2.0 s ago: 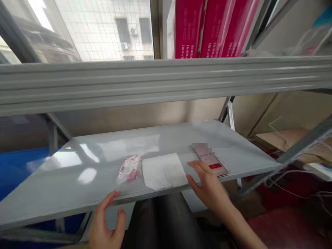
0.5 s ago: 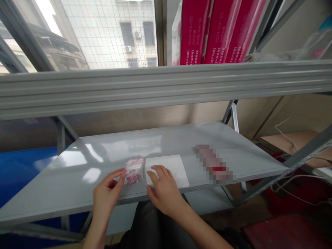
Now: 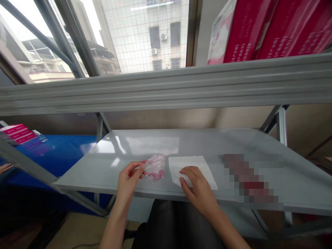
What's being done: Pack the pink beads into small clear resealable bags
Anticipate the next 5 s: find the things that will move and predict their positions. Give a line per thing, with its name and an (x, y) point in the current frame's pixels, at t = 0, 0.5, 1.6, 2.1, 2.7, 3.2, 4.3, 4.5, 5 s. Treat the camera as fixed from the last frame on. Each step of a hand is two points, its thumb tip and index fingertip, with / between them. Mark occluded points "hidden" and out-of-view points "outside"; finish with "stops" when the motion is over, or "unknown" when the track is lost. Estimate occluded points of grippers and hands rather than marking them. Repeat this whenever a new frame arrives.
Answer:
small clear resealable bag: hidden (152, 170) (138, 159) (175, 179) (176, 182) (182, 196) (185, 199) (185, 205) (182, 199)
left hand: (145, 165)/(145, 166) (147, 176)/(144, 181) (134, 154)/(134, 156) (162, 186)/(164, 191) (160, 189)/(160, 176) (185, 207)/(179, 224) (187, 229)/(181, 194) (190, 217)/(183, 182) (193, 209)/(188, 187)
right hand: (183, 177)/(178, 173) (161, 188)/(154, 179) (180, 182)/(176, 169) (189, 174)/(181, 183) (184, 185)/(185, 189) (173, 222)/(181, 221) (193, 217)/(198, 219) (190, 209)/(196, 213) (188, 199)/(195, 205)

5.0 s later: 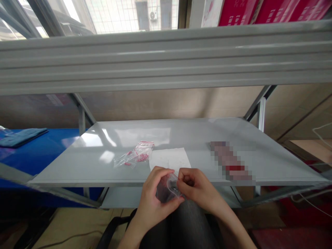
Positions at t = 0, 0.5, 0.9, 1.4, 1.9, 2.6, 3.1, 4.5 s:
small clear resealable bag: (170, 187) (170, 161) (173, 159) (175, 158) (170, 170) (173, 191) (174, 194) (173, 198)
left hand: (181, 194)/(176, 175) (173, 165)/(172, 157) (175, 166)/(172, 157) (173, 165)/(175, 154) (172, 174)/(167, 160) (165, 185)/(162, 196) (162, 191)/(164, 200) (162, 191)/(168, 203)
right hand: (176, 185)/(183, 191) (183, 146)/(176, 147) (184, 147)/(175, 147) (183, 148)/(176, 148) (174, 174)/(176, 168) (184, 186)/(184, 194) (185, 192)/(183, 187) (184, 192)/(181, 201)

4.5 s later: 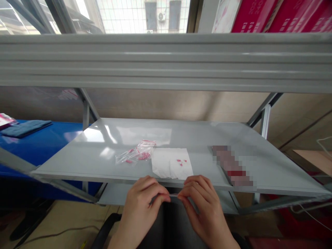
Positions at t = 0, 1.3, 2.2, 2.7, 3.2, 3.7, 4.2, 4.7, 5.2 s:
small clear resealable bag: (173, 197) (171, 137) (170, 142) stops
small clear resealable bag: (126, 156) (129, 156) (169, 192) (176, 203) (175, 205) (178, 205) (174, 207) (175, 209) (177, 209)
left hand: (161, 191)/(167, 202) (130, 158)/(132, 154) (162, 203)/(173, 200) (174, 212)/(173, 216) (172, 214)/(173, 230) (171, 212)/(171, 232) (164, 209)/(163, 234) (184, 233)/(173, 194) (184, 220)/(182, 197)
right hand: (184, 193)/(181, 202) (175, 131)/(176, 132) (180, 193)/(179, 200) (171, 206)/(174, 212) (172, 212)/(177, 216) (170, 206)/(179, 217) (165, 216)/(174, 216) (181, 212)/(182, 211) (185, 203)/(187, 204)

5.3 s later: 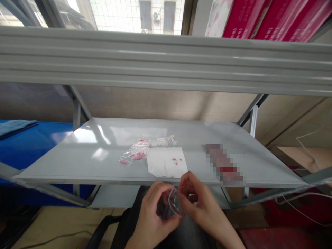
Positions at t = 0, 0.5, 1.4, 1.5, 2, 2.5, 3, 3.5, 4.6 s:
small clear resealable bag: (172, 203) (168, 192) (164, 157) (164, 158) (167, 158) (161, 163) (165, 188) (169, 195) (172, 203)
left hand: (176, 209)/(175, 194) (170, 198)/(172, 183) (167, 164)/(165, 155) (167, 165)/(165, 155) (168, 164)/(166, 156) (165, 167)/(162, 155) (167, 194)/(161, 172) (163, 192)/(164, 189) (166, 201)/(172, 209)
right hand: (181, 196)/(181, 195) (171, 198)/(166, 203) (184, 146)/(177, 146) (182, 146)/(175, 146) (181, 147)/(174, 148) (184, 157)/(182, 156) (169, 192)/(171, 196) (177, 196)/(179, 201) (177, 202)/(174, 202)

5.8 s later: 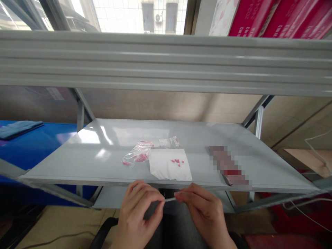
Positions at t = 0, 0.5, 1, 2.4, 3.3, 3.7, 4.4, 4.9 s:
small clear resealable bag: (170, 201) (173, 142) stops
small clear resealable bag: (132, 156) (134, 156) (169, 178) (173, 210) (175, 215) (172, 212) (169, 209) (172, 218)
left hand: (158, 197)/(162, 204) (131, 164)/(132, 163) (154, 197)/(164, 193) unknown
right hand: (185, 194)/(175, 200) (178, 134)/(179, 133) (183, 166)/(171, 175) (169, 232)/(173, 232) (181, 212)/(184, 216) (178, 205)/(179, 208) (179, 215)/(170, 213) (182, 212)/(175, 219)

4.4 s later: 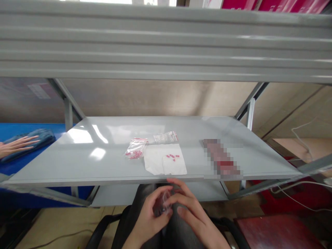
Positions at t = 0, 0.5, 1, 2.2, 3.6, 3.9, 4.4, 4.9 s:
small clear resealable bag: (163, 203) (167, 212) (165, 203) (162, 201) (165, 150) (161, 149) (154, 182) (157, 186)
left hand: (171, 209)/(172, 189) (167, 235)/(174, 193) (164, 222)/(174, 195) (165, 210)/(166, 189) (162, 157)/(165, 152) (161, 154)/(165, 147) (161, 183)/(154, 167) (166, 188)/(150, 170)
right hand: (174, 208)/(165, 207) (177, 206)/(170, 213) (178, 205)/(170, 214) (177, 208)/(166, 206) (173, 143)/(166, 144) (175, 142)/(169, 143) (189, 146)/(185, 144) (167, 187)/(165, 190)

